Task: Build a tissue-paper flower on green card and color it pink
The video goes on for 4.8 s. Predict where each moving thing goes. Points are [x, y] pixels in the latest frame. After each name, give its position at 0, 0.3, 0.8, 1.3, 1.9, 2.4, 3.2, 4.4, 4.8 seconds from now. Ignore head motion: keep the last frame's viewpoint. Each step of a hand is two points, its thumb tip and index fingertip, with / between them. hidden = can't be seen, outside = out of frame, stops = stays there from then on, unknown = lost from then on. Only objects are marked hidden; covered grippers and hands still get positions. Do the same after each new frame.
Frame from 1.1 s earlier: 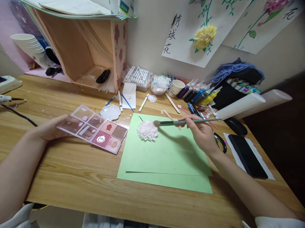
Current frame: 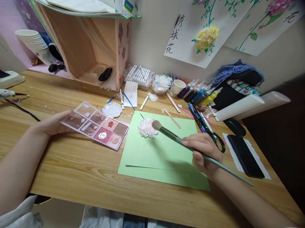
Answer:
green makeup brush: [198, 151] [177, 155] [167, 116] [180, 111] [124, 134] [122, 136] [159, 109] [166, 134] [171, 153]
left hand: [82, 117]/[94, 119] [82, 117]/[97, 119] [83, 118]/[99, 123] stops
right hand: [190, 153]/[179, 145] [166, 154]/[160, 150] [163, 114]/[158, 118] [183, 105]/[175, 111] [121, 136]/[114, 138] [121, 137]/[115, 140] [155, 109]/[152, 113] [163, 135]/[157, 135] [164, 148]/[159, 152]

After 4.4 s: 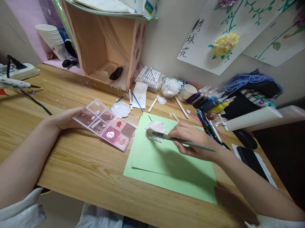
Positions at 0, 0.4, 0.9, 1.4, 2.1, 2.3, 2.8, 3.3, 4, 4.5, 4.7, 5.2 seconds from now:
green makeup brush: [179, 141] [183, 161] [197, 166] [132, 136] [127, 122] [128, 137] [132, 145] [139, 160] [161, 122] [199, 149] [198, 153] [207, 145]
right hand: [176, 141]/[169, 140] [175, 154]/[170, 158] [187, 162]/[177, 159] [129, 138]/[123, 138] [122, 122]/[121, 129] [122, 139]/[120, 141] [128, 148]/[123, 149] [136, 158]/[128, 160] [165, 117]/[157, 122] [194, 146]/[185, 143] [193, 150]/[184, 147] [203, 146]/[195, 142]

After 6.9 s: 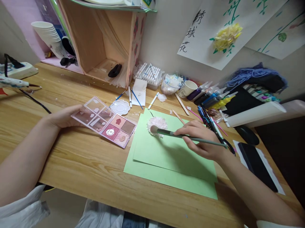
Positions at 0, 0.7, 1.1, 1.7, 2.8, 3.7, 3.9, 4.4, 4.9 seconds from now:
green makeup brush: [187, 137] [205, 147] [147, 163] [127, 162] [133, 135] [141, 110] [157, 111] [181, 113] [181, 144]
right hand: [186, 135]/[178, 135] [200, 145]/[190, 142] [144, 164]/[136, 160] [124, 161]/[116, 163] [128, 136]/[122, 139] [141, 102]/[138, 113] [162, 101]/[158, 107] [174, 113]/[170, 117] [176, 141]/[169, 145]

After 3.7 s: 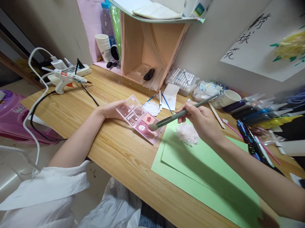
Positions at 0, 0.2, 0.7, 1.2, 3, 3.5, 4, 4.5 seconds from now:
pink eyeshadow palette: [139, 119] [138, 119] [137, 118] [137, 118] hidden [127, 123] [150, 129] [150, 129]
green makeup brush: [182, 113] [195, 116] [229, 123] [227, 156] [232, 107] [235, 100] [249, 117] [254, 101]
right hand: [184, 105]/[178, 115] [203, 107]/[197, 113] [219, 122]/[212, 125] [219, 151]/[210, 153] [230, 102]/[220, 110] [229, 99]/[219, 105] [257, 115]/[237, 114] [269, 98]/[245, 98]

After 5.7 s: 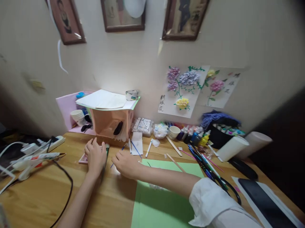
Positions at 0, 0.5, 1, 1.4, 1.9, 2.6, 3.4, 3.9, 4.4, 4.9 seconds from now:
pink eyeshadow palette: [84, 158] [94, 153] stops
purple dye bottle: [181, 136] [181, 136] [181, 136] [182, 133] [178, 160] [159, 169] [181, 164] [209, 178] [211, 182] [202, 175]
white nozzle screw cap: hidden [185, 128] [185, 128] [183, 128] [180, 146] [157, 157] [178, 156] [207, 159] [210, 163] [207, 163]
small clear tip cap: hidden hidden hidden hidden hidden [155, 150] [177, 142] [180, 157] hidden hidden
left hand: [104, 143]/[98, 139] [171, 134]/[171, 138] [172, 135]/[172, 138] [169, 138]/[169, 142] [182, 143]/[186, 144] [157, 146]/[159, 154] [178, 142]/[173, 140] [180, 159]/[181, 158] [209, 155]/[216, 165] [210, 154]/[213, 168]
right hand: [115, 164]/[116, 163] [200, 140]/[199, 144] [184, 135]/[185, 134] [181, 135]/[184, 133] [178, 159]/[172, 151] [155, 165]/[153, 165] [174, 165]/[174, 159] [210, 171]/[198, 173] [213, 173]/[200, 178] [199, 173]/[196, 173]

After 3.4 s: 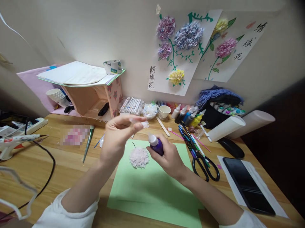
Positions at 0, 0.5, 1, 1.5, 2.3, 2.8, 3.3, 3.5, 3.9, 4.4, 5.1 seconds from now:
purple dye bottle: [157, 147] [180, 164] [182, 168] [176, 159] [170, 146] [172, 147] [173, 153] [173, 155] [174, 145] [176, 143] [172, 132]
white nozzle screw cap: [152, 139] [181, 144] [183, 149] [181, 148] [173, 138] [174, 137] [177, 142] [177, 145] [175, 137] [162, 128] [159, 131]
small clear tip cap: [144, 124] [161, 139] hidden hidden hidden hidden hidden hidden hidden hidden hidden
left hand: [145, 124]/[142, 122] [161, 140]/[163, 139] [185, 139]/[192, 150] [185, 139]/[187, 153] [189, 144]/[178, 133] [174, 131]/[182, 125] [177, 135]/[184, 136] [178, 138]/[183, 145] [177, 130]/[177, 130] [160, 119]/[160, 124] [158, 128]/[158, 126]
right hand: [147, 148]/[150, 142] [180, 158]/[170, 158] [186, 159]/[172, 162] [171, 158]/[170, 157] [161, 149]/[166, 142] [162, 147]/[163, 144] [164, 157]/[166, 154] [165, 159]/[166, 156] [163, 143]/[167, 138] [168, 142]/[170, 140] [167, 132]/[168, 129]

